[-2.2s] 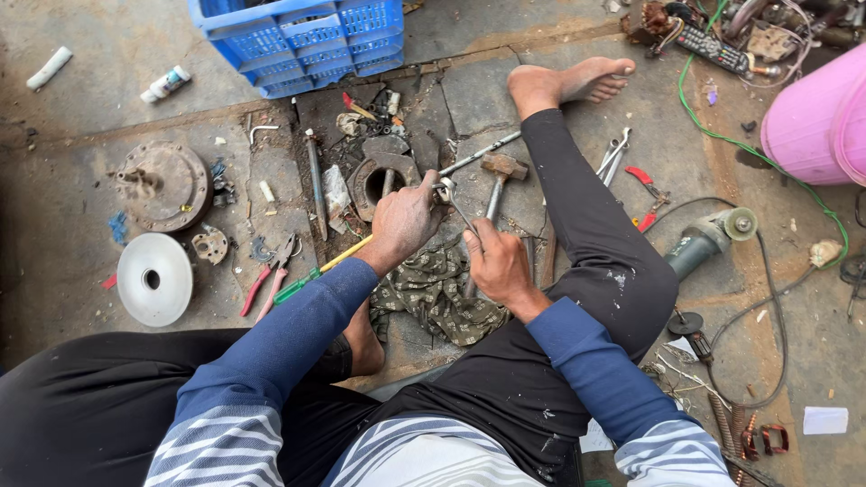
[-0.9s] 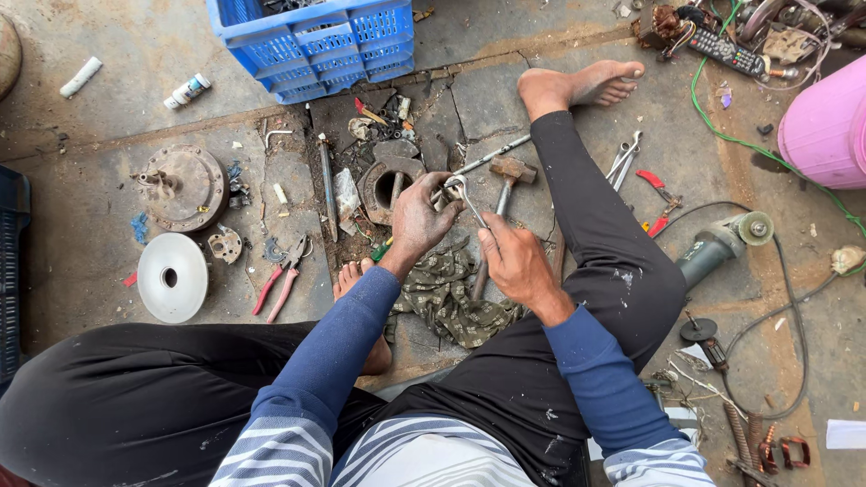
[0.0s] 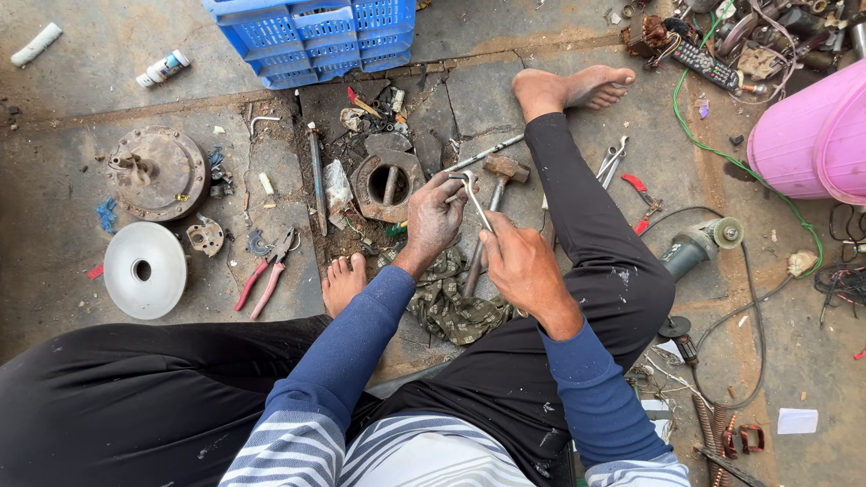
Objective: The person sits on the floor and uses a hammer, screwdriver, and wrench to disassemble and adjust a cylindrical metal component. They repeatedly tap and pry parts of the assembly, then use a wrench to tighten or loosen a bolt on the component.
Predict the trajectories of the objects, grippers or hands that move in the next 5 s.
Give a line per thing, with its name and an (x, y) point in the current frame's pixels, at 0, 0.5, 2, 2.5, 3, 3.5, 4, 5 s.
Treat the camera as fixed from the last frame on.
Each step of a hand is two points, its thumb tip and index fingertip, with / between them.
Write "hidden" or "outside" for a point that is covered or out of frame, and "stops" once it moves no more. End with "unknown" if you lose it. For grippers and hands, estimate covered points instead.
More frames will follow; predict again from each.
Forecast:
silver combination wrench: (480, 210) (446, 226) (489, 173) (502, 174) (507, 185) (498, 125) (465, 140) (444, 152)
off-white metal shock absorber cylinder: (449, 198) (451, 192) (463, 197) (466, 191) (465, 195) (465, 194) (450, 194) (448, 195)
left hand: (470, 188)/(472, 181) (466, 190)/(475, 180) (480, 196)/(480, 188) (479, 190)/(480, 182) (480, 190)/(481, 181) (480, 195)/(474, 167) (472, 189)/(453, 186) (457, 207)/(442, 177)
right hand: (483, 233)/(484, 224) (450, 262)/(450, 254) (497, 213)/(484, 209) (515, 225)/(499, 239) (509, 216)/(492, 228) (479, 168)/(497, 166) (459, 178)/(485, 185) (472, 185)/(481, 184)

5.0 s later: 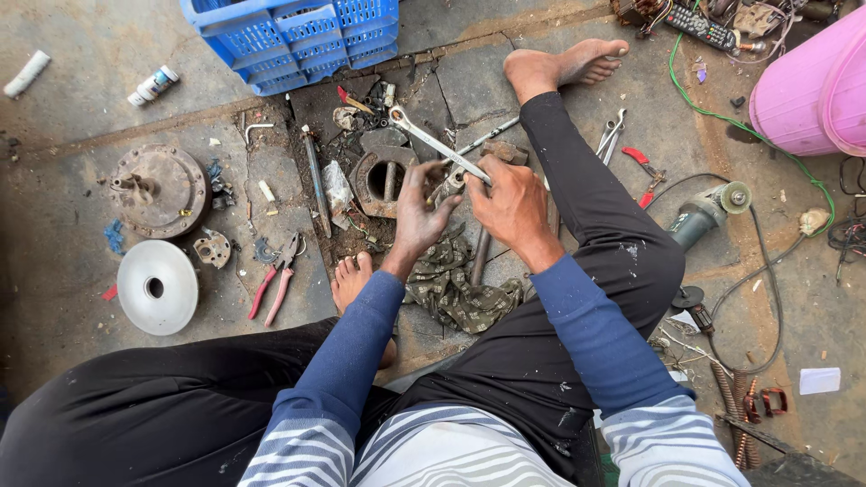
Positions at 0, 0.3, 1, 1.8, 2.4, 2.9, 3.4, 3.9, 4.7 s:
silver combination wrench: (440, 146) (443, 143) (525, 139) (529, 140) (533, 138) (521, 138) (503, 134) (500, 133) (524, 134)
yellow screwdriver with green handle: hidden (414, 219) (335, 210) (338, 226) (347, 214) (343, 207) (343, 206) (349, 232) (329, 246)
off-white metal shock absorber cylinder: (448, 188) (449, 196) (481, 195) (478, 197) (476, 194) (473, 194) (473, 189) (476, 187) (483, 189)
left hand: (459, 199)/(441, 171) (415, 224)/(416, 202) (332, 215)/(321, 213) (342, 228)/(328, 225) (343, 216)/(330, 217) (341, 210)/(327, 214) (340, 207)/(328, 210) (350, 232)/(340, 237) (320, 256)/(321, 246)
right hand: (471, 177)/(480, 175) (470, 176)/(482, 175) (538, 163)/(544, 160) (542, 162)/(550, 158) (544, 163)/(550, 160) (535, 160)/(542, 158) (523, 155)/(531, 149) (522, 156)/(529, 149) (541, 158)/(548, 155)

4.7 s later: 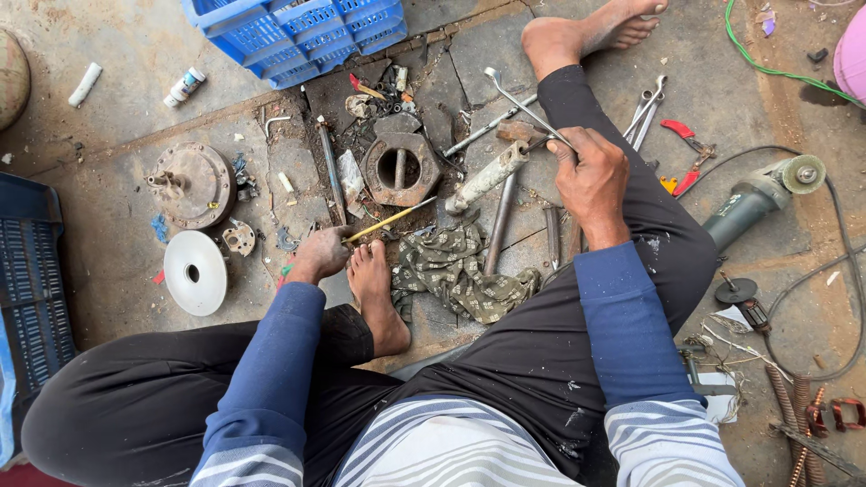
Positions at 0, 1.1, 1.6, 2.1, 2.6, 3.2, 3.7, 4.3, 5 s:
silver combination wrench: (532, 114) (573, 108) (573, 111) (569, 102) (555, 75) (562, 42) (573, 36) (532, 50) (435, 16)
yellow screwdriver with green handle: (357, 235) (383, 244) (373, 253) (362, 237) (364, 234) (367, 228) (361, 221) (382, 219) (385, 194)
off-white metal shock absorber cylinder: (490, 176) (499, 173) (499, 192) (478, 174) (471, 160) (475, 145) (478, 145) (458, 150) (422, 127)
left hand: (350, 245)/(352, 235) (384, 248)/(379, 241) (379, 254)/(367, 254) (364, 240)/(352, 242) (367, 231)/(356, 232) (382, 227)/(370, 229) (381, 221)/(367, 224) (405, 212)/(392, 209) (401, 184)/(397, 176)
right hand: (551, 139)/(560, 135) (583, 136)/(591, 135) (583, 136)/(593, 142) (580, 134)/(584, 146) (568, 107)/(578, 119) (573, 79)/(577, 91) (587, 79)/(587, 91) (553, 78)/(562, 86) (488, 48)/(495, 35)

